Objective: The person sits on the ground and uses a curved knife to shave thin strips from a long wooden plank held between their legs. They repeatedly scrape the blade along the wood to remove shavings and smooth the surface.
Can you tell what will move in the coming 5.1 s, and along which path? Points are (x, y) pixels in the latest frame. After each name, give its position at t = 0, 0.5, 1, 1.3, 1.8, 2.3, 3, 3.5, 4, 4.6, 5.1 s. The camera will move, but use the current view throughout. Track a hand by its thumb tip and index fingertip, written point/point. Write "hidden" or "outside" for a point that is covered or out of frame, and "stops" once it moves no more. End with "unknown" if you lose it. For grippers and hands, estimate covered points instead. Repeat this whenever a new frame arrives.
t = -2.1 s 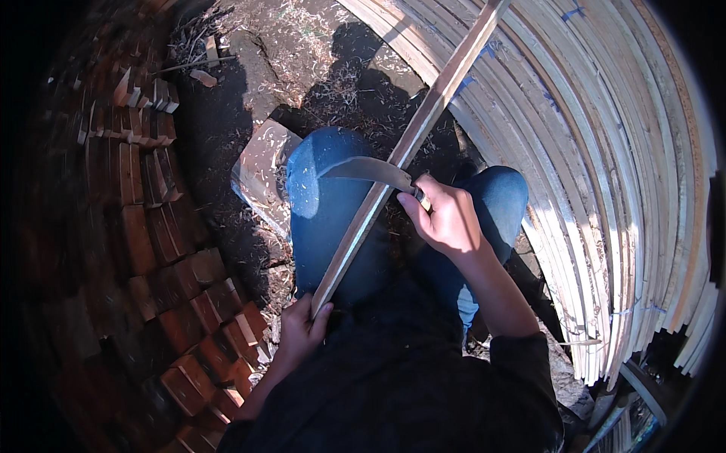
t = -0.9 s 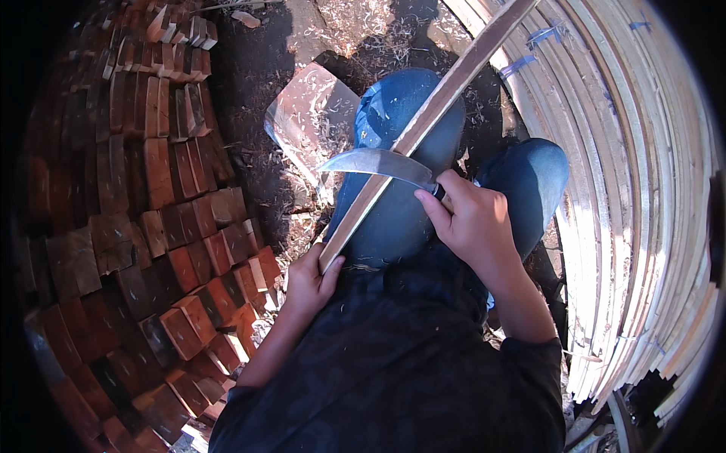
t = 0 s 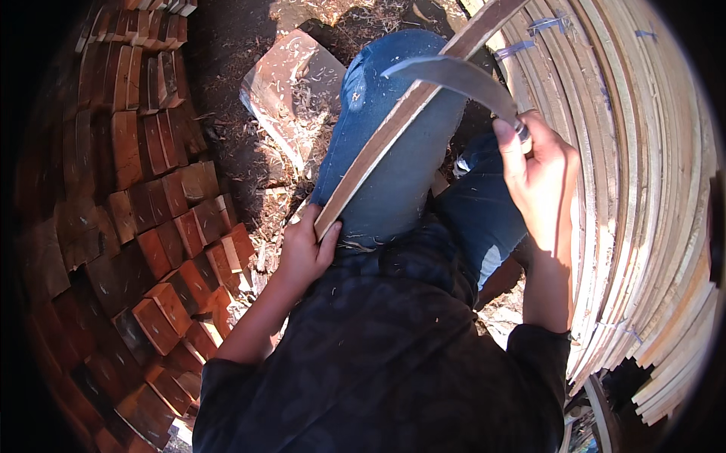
long wooden strip with brown bark: (429, 86) (435, 77) (438, 71) (440, 68) (460, 47) (451, 41) (447, 21) (452, 35) (455, 35) (454, 26) (453, 17)
curved knife with wooden handle: (473, 83) (495, 66) (485, 50) (480, 39) (568, 10) outside (454, 37) (464, 47) (458, 62) (472, 44) (466, 29)
left hand: (337, 225)/(325, 218) (338, 223)/(326, 216) (338, 220)/(326, 214) (335, 222)/(323, 209) (333, 218)/(322, 205) (329, 216)/(321, 211) (324, 214)/(318, 202) (329, 215)/(321, 204) (329, 213)/(321, 204) (326, 211)/(319, 202) (330, 215)/(317, 197)
right hand: (493, 121)/(516, 134) (509, 106)/(531, 122) (497, 93)/(531, 110) (501, 66)/(542, 88) (572, 36)/(589, 66) (565, 25)/(585, 57) (481, 62)/(525, 80) (487, 67)/(537, 86) (484, 84)/(531, 101) (498, 67)/(542, 86) (504, 49)/(548, 69)

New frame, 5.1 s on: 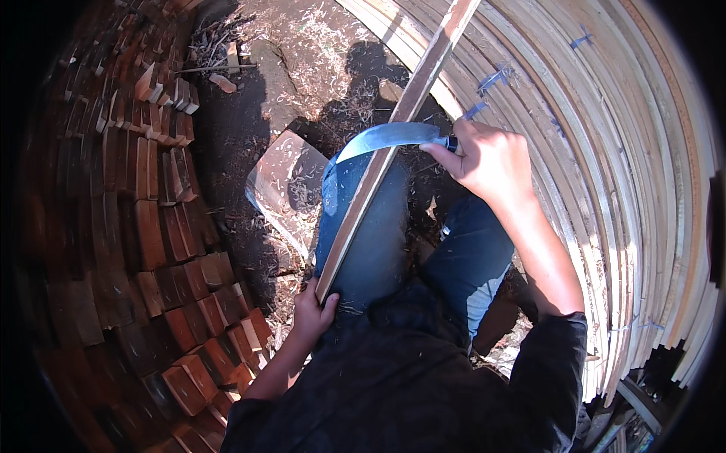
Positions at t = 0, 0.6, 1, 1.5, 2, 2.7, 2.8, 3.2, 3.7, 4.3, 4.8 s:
long wooden strip with brown bark: (406, 110) (404, 98) (404, 82) (414, 67) (418, 60) (416, 77) (420, 82) (444, 100) (447, 118) stops
curved knife with wooden handle: (406, 134) (399, 141) (397, 142) (372, 208) (450, 88) (462, 158) (490, 159) (433, 182) (449, 142) (452, 160) (433, 167)
right hand: (435, 142)/(475, 142) (418, 151)/(453, 147) (423, 150)/(453, 147) (393, 212)/(421, 192) (468, 106)/(492, 112) (466, 194)/(452, 182) (486, 204)/(482, 184) (459, 220)/(459, 201) (473, 198)/(470, 168) (482, 212)/(484, 181) (472, 214)/(465, 190)

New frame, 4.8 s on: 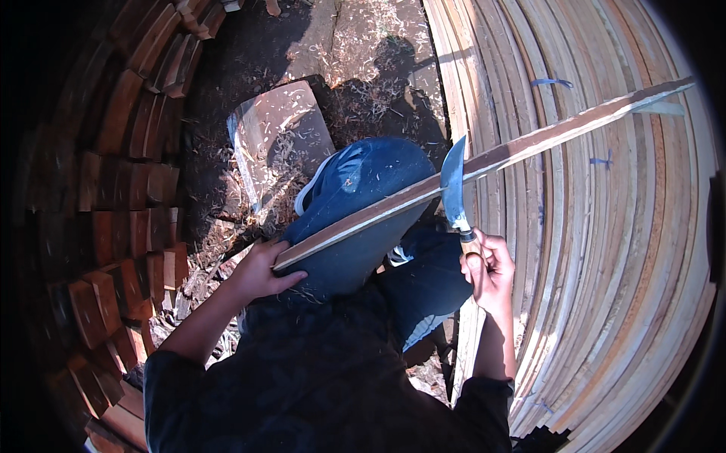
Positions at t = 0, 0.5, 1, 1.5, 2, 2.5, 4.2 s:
long wooden strip with brown bark: (476, 165) (473, 166) (471, 170) (465, 169) (459, 170) (459, 172) (446, 175)
curved knife with wooden handle: (454, 199) (506, 184) (433, 206) (463, 199) (468, 187) (451, 191) (465, 199)
right hand: (468, 256)/(471, 233) (497, 246)/(510, 222) (459, 259)/(464, 241) (474, 262)/(489, 238) (467, 251)/(479, 229) (454, 250)/(466, 229) (471, 263)/(489, 242)

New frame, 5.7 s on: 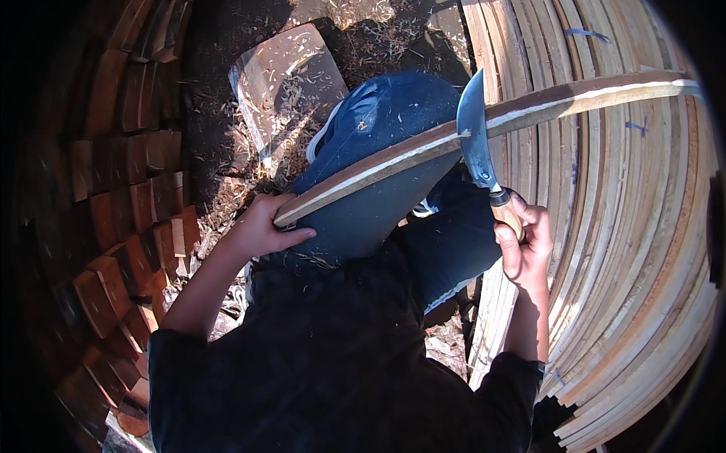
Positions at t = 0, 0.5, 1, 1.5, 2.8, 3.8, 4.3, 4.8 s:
curved knife with wooden handle: (479, 155) (415, 201) (413, 203) (474, 168) (492, 146) (473, 163) (430, 182) (413, 182)
right hand: (500, 225)/(525, 194) (478, 236)/(489, 216) (470, 242)/(480, 216) (496, 229)/(519, 202) (497, 219)/(517, 198) (489, 229)/(511, 205) (466, 235)/(477, 218) (418, 234)/(437, 212)

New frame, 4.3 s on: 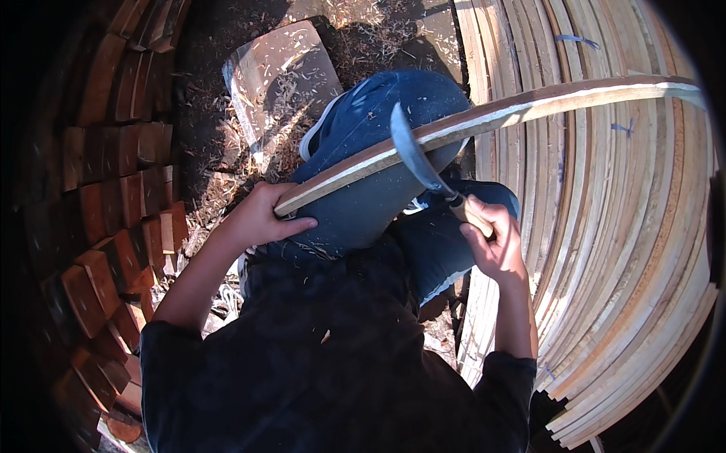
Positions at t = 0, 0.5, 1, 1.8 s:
long wooden strip with brown bark: (474, 120) (480, 115) (494, 117) (477, 124)
curved knife with wooden handle: (429, 174) (411, 175) (606, 193) (542, 152)
left hand: (314, 225)/(311, 194) (314, 219)/(305, 192) (312, 210)/(295, 191) (308, 210)/(291, 195)
right hand: (463, 226)/(474, 209) (415, 226)/(434, 204) (548, 221)/(562, 202) (498, 226)/(513, 208)

